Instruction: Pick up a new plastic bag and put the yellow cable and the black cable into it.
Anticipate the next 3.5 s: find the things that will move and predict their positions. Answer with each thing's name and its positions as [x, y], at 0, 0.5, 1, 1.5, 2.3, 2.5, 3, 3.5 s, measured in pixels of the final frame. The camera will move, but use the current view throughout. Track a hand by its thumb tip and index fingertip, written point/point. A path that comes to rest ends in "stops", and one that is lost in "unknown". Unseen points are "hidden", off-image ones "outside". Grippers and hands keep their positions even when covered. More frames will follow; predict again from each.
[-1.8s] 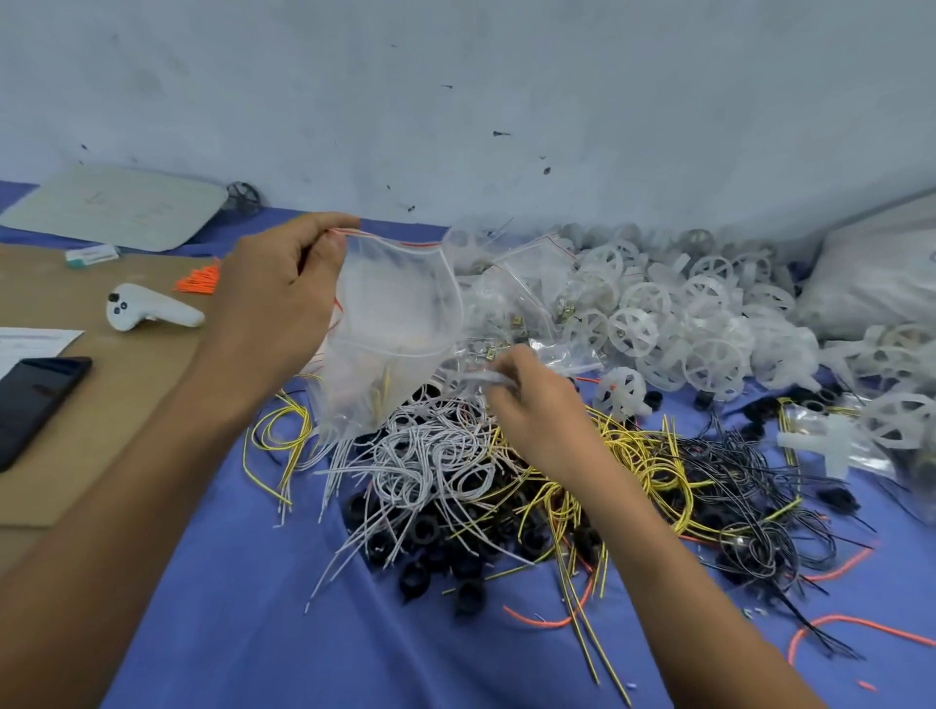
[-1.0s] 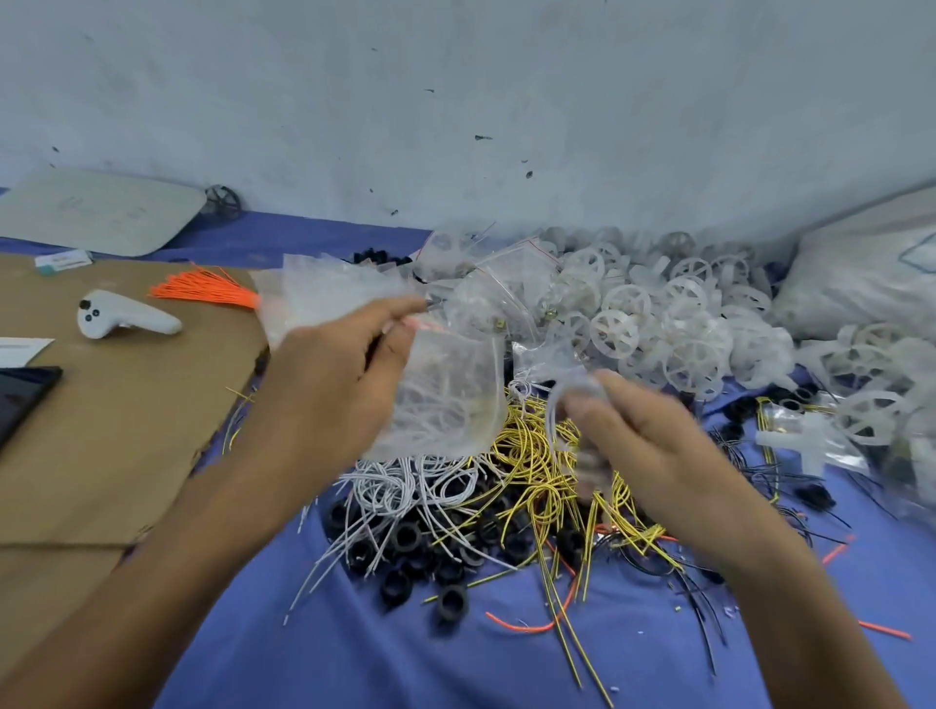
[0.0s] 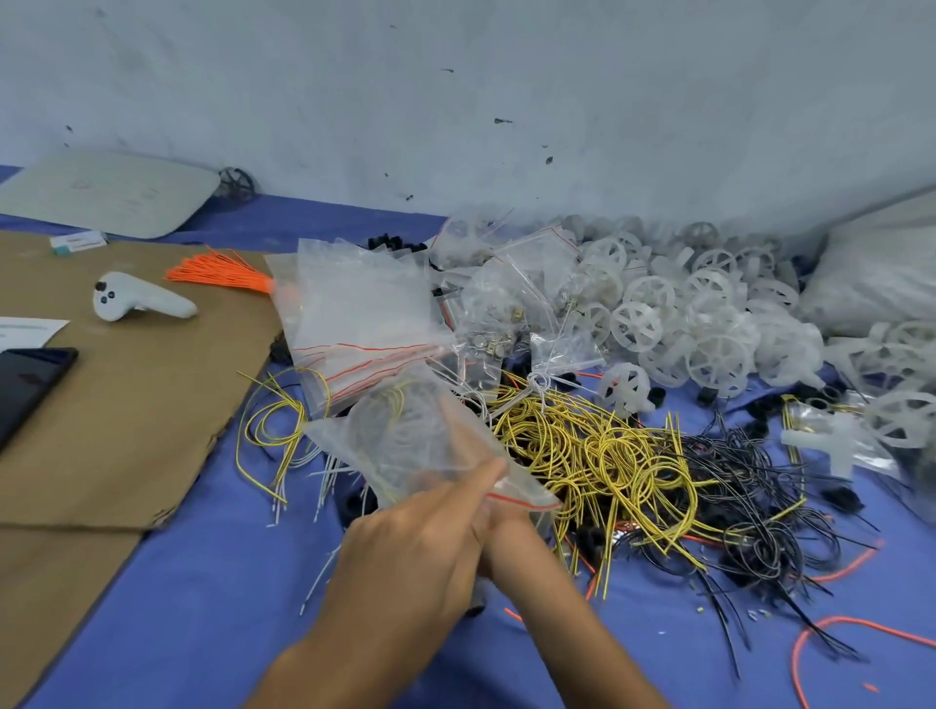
clear zip bag with red seal: [418, 443] [442, 467] [434, 461] [438, 458] [437, 461] [429, 459] [384, 422] [405, 428]
small black plastic cap: hidden [592, 540] [516, 565] hidden hidden hidden hidden hidden
white plastic spoked wheel: [624, 390] [624, 390] [624, 390] [624, 390] [661, 518] [535, 567] [401, 420] [383, 424]
left hand: [477, 514]/[502, 464] [480, 507]/[494, 464] [495, 512]/[511, 468] [479, 491]/[494, 450] [509, 511]/[512, 465] [510, 518]/[518, 475] [434, 465]/[461, 405] [439, 460]/[460, 404]
right hand: [524, 502]/[451, 558] [579, 545]/[593, 514] [514, 592]/[506, 560] [606, 436]/[588, 426] [713, 530]/[677, 518] [575, 584]/[545, 544] [392, 469]/[369, 429] [465, 493]/[448, 463]

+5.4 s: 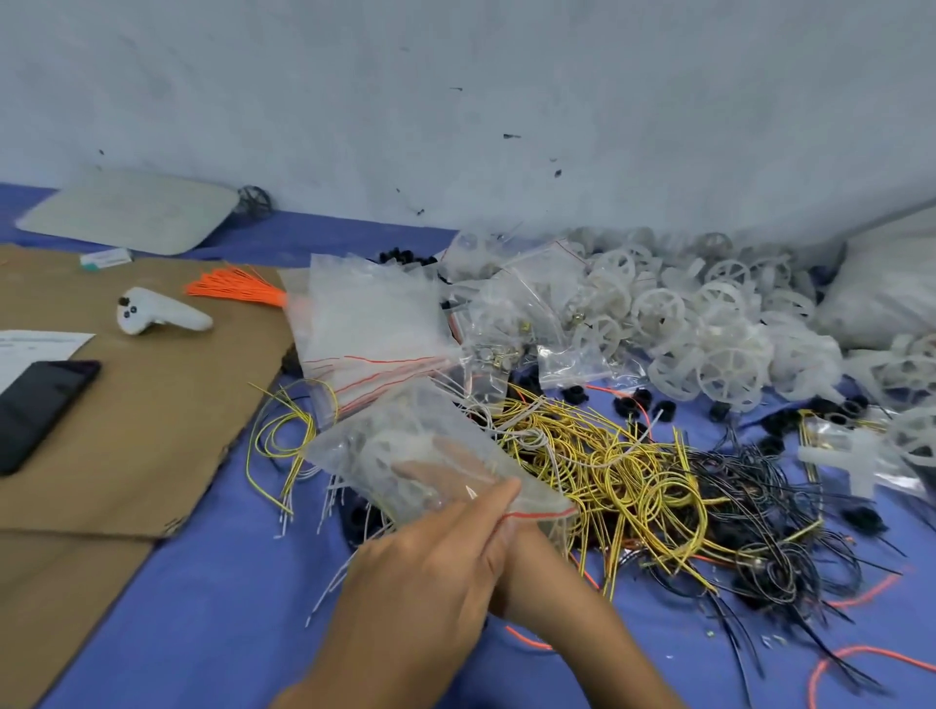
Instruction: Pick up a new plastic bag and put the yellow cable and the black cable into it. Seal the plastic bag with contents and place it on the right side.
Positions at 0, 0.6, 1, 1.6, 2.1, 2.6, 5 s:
clear zip bag with red seal: [424, 459] [421, 462] [472, 483] [564, 616] [556, 615] [554, 601] hidden
white plastic spoked wheel: hidden [385, 457] [467, 544] [592, 641] [587, 636] [589, 631] hidden
left hand: [515, 533]/[523, 482] [408, 520]/[411, 508] [307, 291]/[319, 273] [471, 487]/[479, 483] [463, 488]/[469, 482] [442, 492]/[449, 488] unknown

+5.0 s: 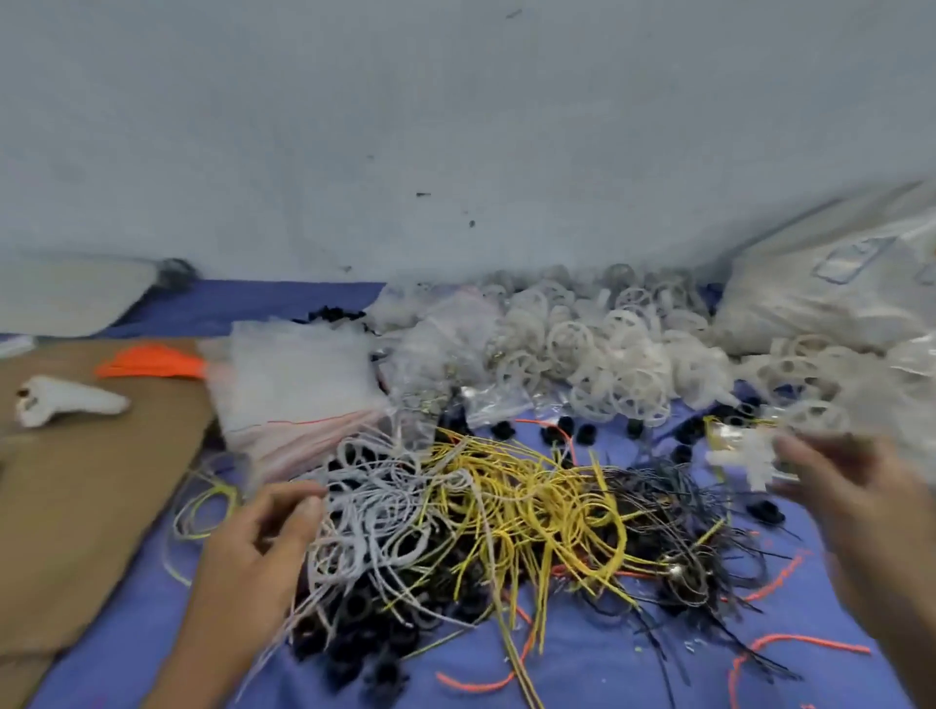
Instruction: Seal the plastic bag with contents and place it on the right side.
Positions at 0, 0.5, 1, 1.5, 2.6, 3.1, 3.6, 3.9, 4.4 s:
clear zip bag with red seal: [304, 387] [300, 377] [315, 421] [336, 509] [359, 546] [376, 541] [397, 535] [347, 447] [360, 497]
coiled yellow cable: hidden hidden hidden hidden hidden hidden hidden [586, 543] [632, 487]

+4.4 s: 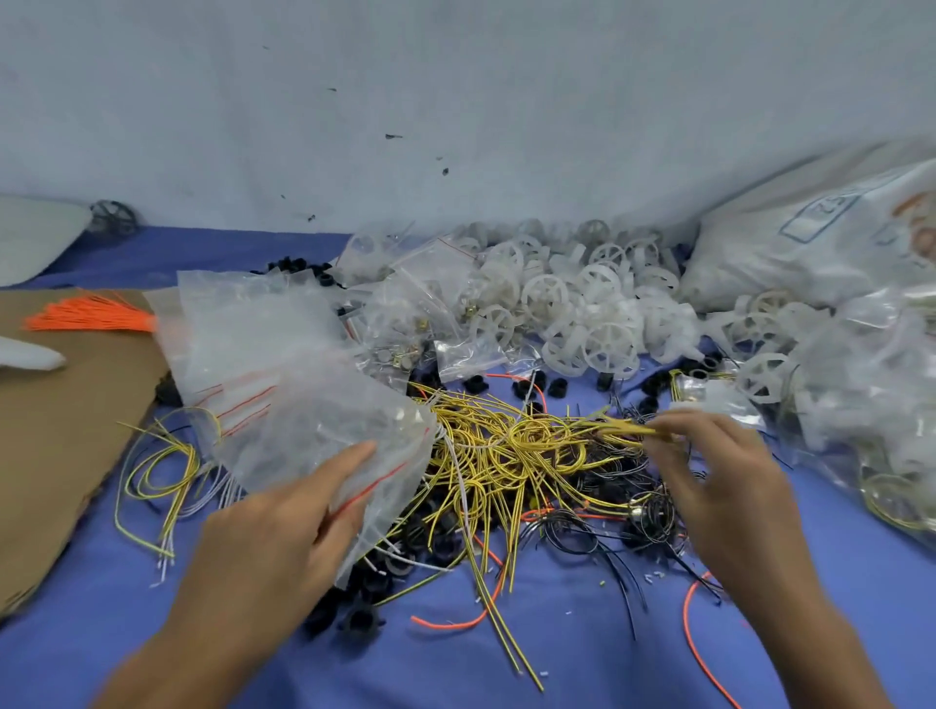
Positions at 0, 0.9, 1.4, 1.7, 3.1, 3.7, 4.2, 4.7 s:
clear zip bag with red seal: [333, 446] [325, 446] [325, 446] [344, 445] [321, 481] [339, 507] [351, 506] [359, 517]
coiled yellow cable: [607, 434] [487, 539] [502, 591] [513, 614] [299, 465] [297, 482] [313, 472] [318, 483]
coiled white cable: hidden hidden hidden hidden hidden [415, 414] [503, 345] [405, 653]
left hand: [372, 501]/[376, 448] [472, 462]/[511, 460] [404, 544]/[449, 523] [389, 534]/[392, 505] [298, 563]/[324, 526] [325, 624]/[272, 603] [326, 603]/[305, 579] [346, 625]/[345, 563]
right hand: [652, 448]/[649, 431] [519, 517]/[504, 491] [545, 598]/[546, 630] [556, 607]/[559, 622] [351, 496]/[331, 493] [422, 407]/[463, 426] [538, 333]/[532, 348] [407, 635]/[381, 612]

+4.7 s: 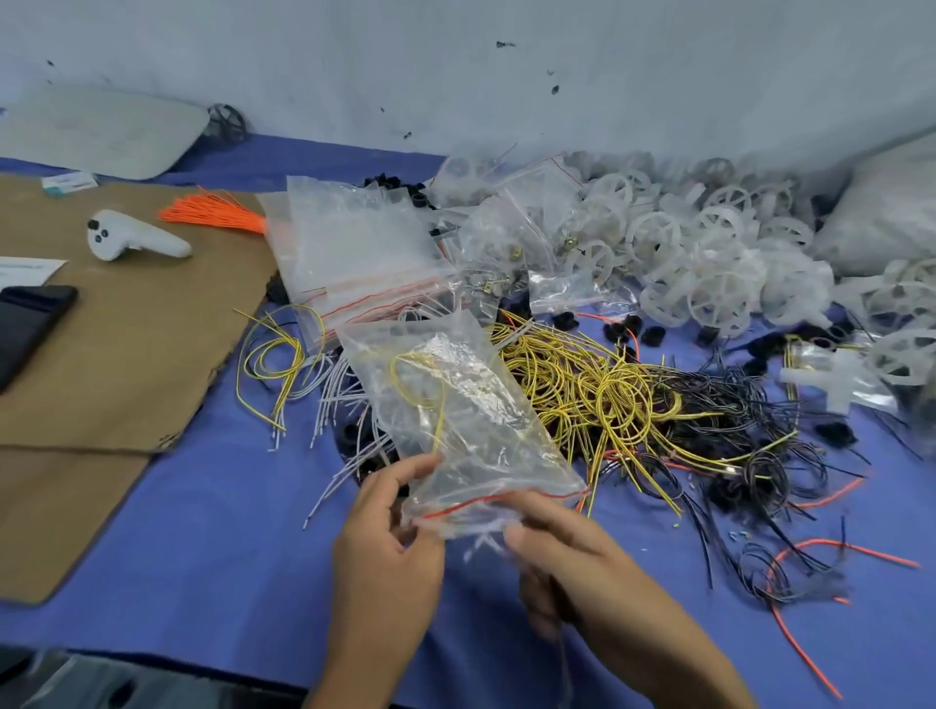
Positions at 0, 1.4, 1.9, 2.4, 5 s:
clear zip bag with red seal: [458, 421] [431, 407] [449, 424] [486, 447] [426, 359]
coiled yellow cable: [420, 384] [405, 384] [418, 397] [461, 423] hidden
coiled white cable: [494, 547] [476, 454] [480, 450] [483, 446] hidden
coiled black cable: [782, 570] [782, 570] [782, 570] [782, 570] [416, 326]
left hand: [435, 515]/[442, 459] [425, 524]/[432, 461] [446, 526]/[435, 481] [435, 529]/[439, 483] [415, 435]/[421, 393]
right hand: [497, 532]/[475, 508] [466, 431]/[453, 398] unknown

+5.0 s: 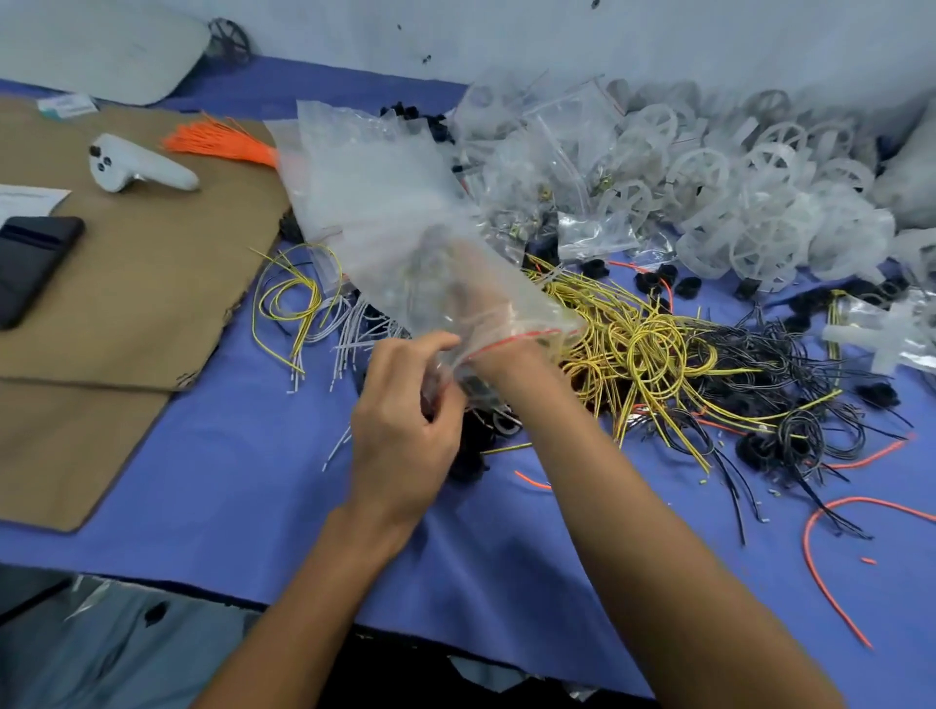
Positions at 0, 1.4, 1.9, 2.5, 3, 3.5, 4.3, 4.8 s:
clear zip bag with red seal: [453, 300] [465, 312] [461, 296] [482, 281] [486, 274] [491, 276] [497, 289] [484, 292]
coiled yellow cable: hidden [433, 287] [434, 275] [471, 279] [466, 248] [469, 248] [468, 265] [460, 274]
white plastic spoked wheel: hidden hidden hidden hidden hidden [772, 246] [813, 252] [680, 374]
white plastic spoked wheel: hidden hidden hidden hidden hidden hidden [851, 235] [749, 447]
left hand: [440, 380]/[448, 336] [445, 409]/[498, 319] [454, 404]/[501, 299] [476, 313]/[504, 271] [474, 303]/[508, 252] [476, 306]/[513, 255] [490, 335]/[525, 281] [477, 371]/[516, 275]
right hand: [485, 397]/[496, 403] [600, 414]/[594, 410] [502, 390]/[491, 303] [693, 261]/[678, 253] [606, 247]/[595, 237] [769, 233]/[767, 204] [837, 257]/[844, 240] [712, 402]/[689, 387]

